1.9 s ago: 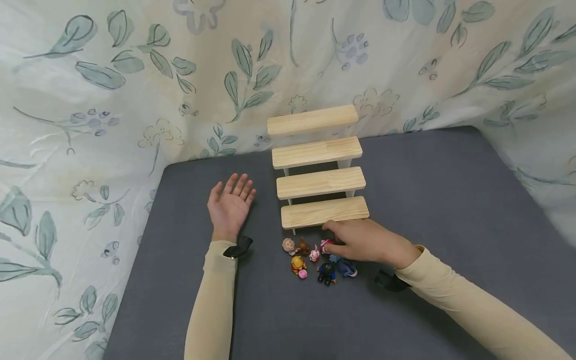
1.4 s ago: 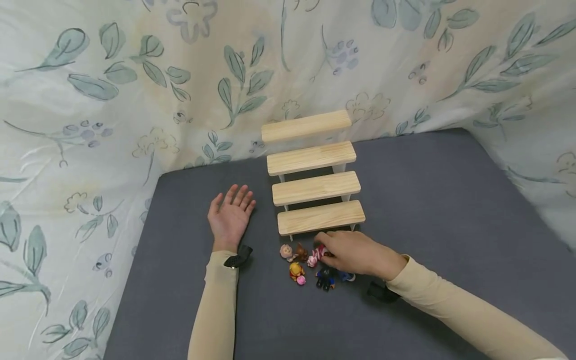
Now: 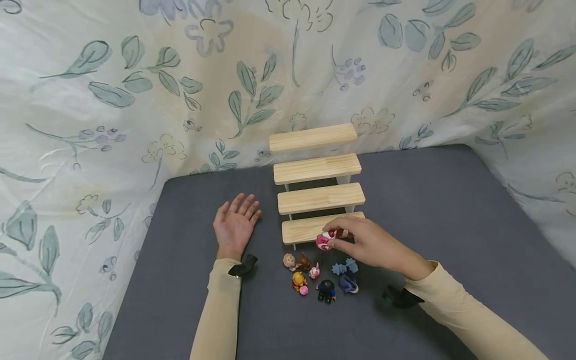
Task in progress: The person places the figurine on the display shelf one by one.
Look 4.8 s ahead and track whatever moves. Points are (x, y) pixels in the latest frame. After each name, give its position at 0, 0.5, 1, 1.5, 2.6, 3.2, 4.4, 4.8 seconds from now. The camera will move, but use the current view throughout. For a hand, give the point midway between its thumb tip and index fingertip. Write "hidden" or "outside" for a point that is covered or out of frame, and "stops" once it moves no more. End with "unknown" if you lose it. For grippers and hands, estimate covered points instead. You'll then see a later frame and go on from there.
magenta bear figurine with a white hat: (325, 240) (337, 188) (345, 149) (347, 124) stops
left hand: (237, 197) (237, 197) (238, 198) (242, 201) (278, 214) stops
right hand: (329, 239) (343, 184) (351, 145) (353, 118) (351, 120) (347, 117) (350, 126) (342, 144)

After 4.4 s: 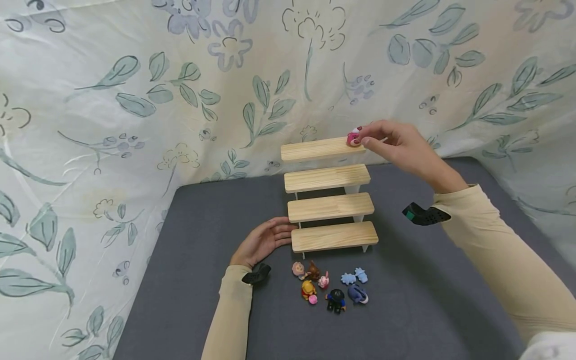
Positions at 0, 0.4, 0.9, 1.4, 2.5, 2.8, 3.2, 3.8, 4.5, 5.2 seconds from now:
right hand: (363, 140) (356, 157) (350, 183) (344, 207) (330, 233) (327, 241) (322, 256) (310, 274) (311, 277) (309, 281)

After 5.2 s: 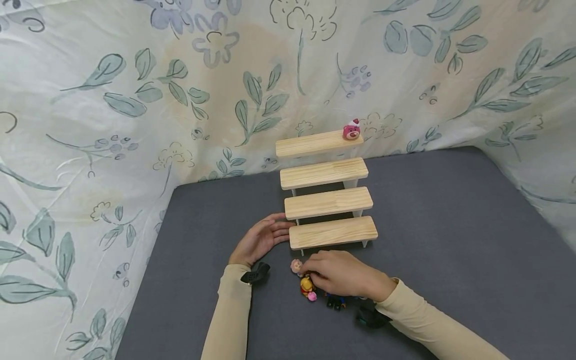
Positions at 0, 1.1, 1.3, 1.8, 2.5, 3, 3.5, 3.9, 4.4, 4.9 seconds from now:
brown kangaroo figurine: hidden (308, 266) (308, 264) (309, 262) (313, 249) (315, 237) (324, 200) (325, 169) (321, 135) (319, 124)
right hand: (307, 277) (305, 267) (304, 266) (306, 259) (312, 244) (317, 232) (328, 192) (330, 159) (324, 124) (319, 112)

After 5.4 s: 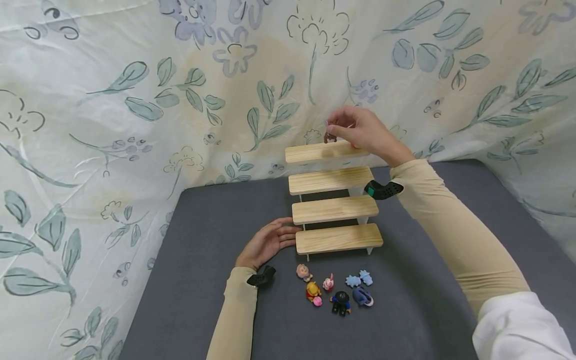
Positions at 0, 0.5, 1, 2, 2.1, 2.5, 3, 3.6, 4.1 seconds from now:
right hand: (330, 125) (332, 132) (331, 135) (329, 135) (329, 136) (332, 124) (325, 143) (322, 182) (320, 219)

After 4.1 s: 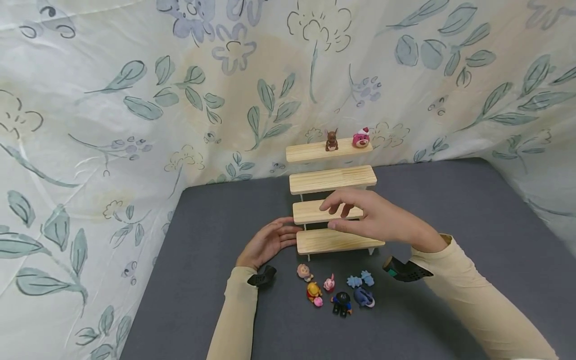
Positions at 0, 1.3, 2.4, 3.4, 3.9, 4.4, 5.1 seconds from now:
right hand: (328, 221) (327, 263) (325, 281) (326, 280) (330, 286) (330, 284) (329, 273)

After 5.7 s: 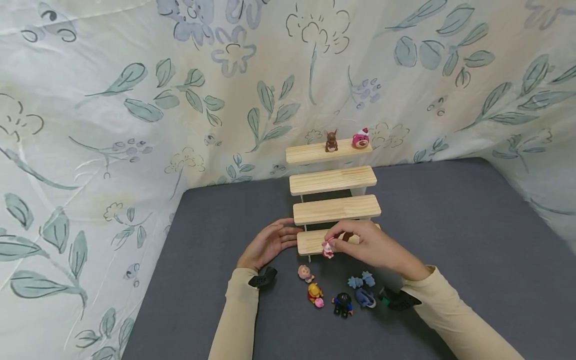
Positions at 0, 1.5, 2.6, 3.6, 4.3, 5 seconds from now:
pale pink piglet figurine: (328, 250) (325, 171) (306, 142) (305, 148) stops
right hand: (330, 243) (332, 159) (310, 128) (308, 135) stops

